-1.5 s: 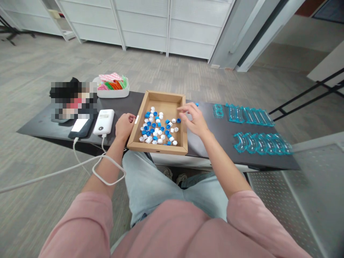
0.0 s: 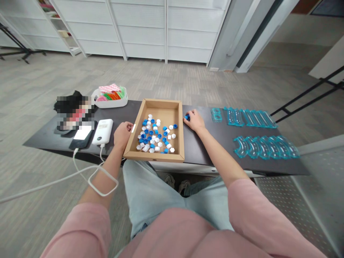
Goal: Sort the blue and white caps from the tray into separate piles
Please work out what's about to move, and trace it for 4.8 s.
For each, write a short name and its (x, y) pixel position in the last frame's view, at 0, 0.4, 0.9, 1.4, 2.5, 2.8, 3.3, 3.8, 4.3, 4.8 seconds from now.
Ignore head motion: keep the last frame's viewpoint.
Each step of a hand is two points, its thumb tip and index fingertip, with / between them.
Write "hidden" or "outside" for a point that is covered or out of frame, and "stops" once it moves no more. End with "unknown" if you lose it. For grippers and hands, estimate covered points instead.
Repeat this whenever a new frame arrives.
small bunch of blue caps: (188, 117) (196, 122) (173, 127) (171, 127) hidden hidden hidden hidden hidden hidden
left hand: (133, 128)/(134, 127) (133, 127)/(134, 127) (125, 132)/(127, 131) unknown
right hand: (184, 119)/(185, 116) (191, 122)/(190, 121) (165, 129)/(161, 125) (190, 123)/(191, 124) (187, 125)/(188, 127) (187, 125)/(188, 127) (188, 125)/(190, 127) (187, 125)/(191, 127) (232, 143)/(233, 143) (280, 176)/(281, 175)

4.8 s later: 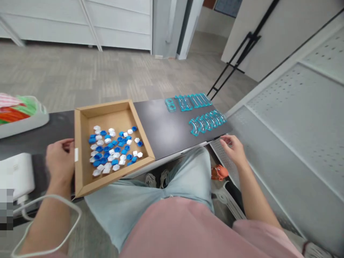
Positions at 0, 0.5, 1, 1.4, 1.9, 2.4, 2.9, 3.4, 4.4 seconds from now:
curved clear teal tube: (195, 127) (195, 127) (187, 129) (177, 129) (169, 130) (165, 127) (144, 127) (112, 164) (112, 164)
curved clear teal tube: (201, 125) (202, 125) (193, 127) (182, 127) (173, 127) (170, 125) (172, 127) (172, 127) (159, 132)
curved clear teal tube: (207, 123) (209, 122) (200, 123) (188, 123) (175, 124) (170, 126) (149, 137) stops
right hand: (220, 140)/(220, 139) (195, 128)/(202, 120) (186, 133)/(187, 125) (177, 136)/(179, 127) (171, 135)/(171, 128) (168, 131)/(168, 128) (145, 132)/(144, 127) (146, 132)/(144, 125) (167, 135)/(169, 135)

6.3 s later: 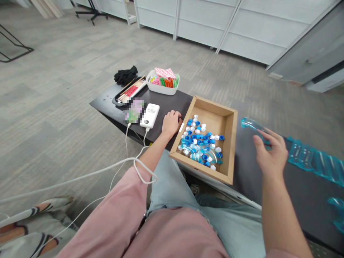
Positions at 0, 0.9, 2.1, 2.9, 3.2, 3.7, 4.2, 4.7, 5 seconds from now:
curved clear teal tube: (255, 127) (215, 120) stops
curved clear teal tube: (337, 213) hidden (306, 198) (282, 193) (263, 159) (207, 140) hidden hidden hidden
curved clear teal tube: hidden hidden (338, 208) (276, 170) (276, 170) (276, 170) (266, 169) (262, 167) (258, 148)
curved clear teal tube: hidden hidden outside (302, 183) stops
left hand: (178, 119)/(181, 118) (177, 119)/(179, 118) (172, 123)/(172, 116) (175, 118)/(174, 115) (175, 118)/(176, 117) stops
right hand: (253, 136)/(253, 130) (295, 149)/(292, 150) (306, 208)/(311, 201) (279, 193)/(276, 190) (258, 163)/(256, 157) (211, 138)/(210, 129) (263, 173)/(267, 169) (259, 170)/(260, 166) (254, 153)/(255, 147)

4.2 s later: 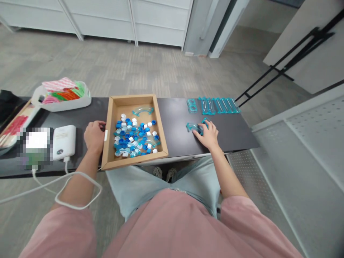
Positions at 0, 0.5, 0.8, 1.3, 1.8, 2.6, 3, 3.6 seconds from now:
curved clear teal tube: (195, 128) (190, 127) (179, 116) (145, 117) (145, 117) hidden hidden hidden
curved clear teal tube: (207, 123) (207, 123) (207, 123) (207, 123) (181, 118) (125, 114) stops
short clear teal tube pieces: (192, 105) (192, 105) (192, 105) (192, 105) (192, 105) (188, 106) (186, 107) (182, 117)
right hand: (194, 132)/(196, 127) (189, 131)/(190, 127) (177, 122)/(178, 116) (166, 117)/(169, 109) (181, 121)/(181, 114) (179, 109)/(183, 101) (182, 112)/(186, 105) (182, 119)/(182, 115)

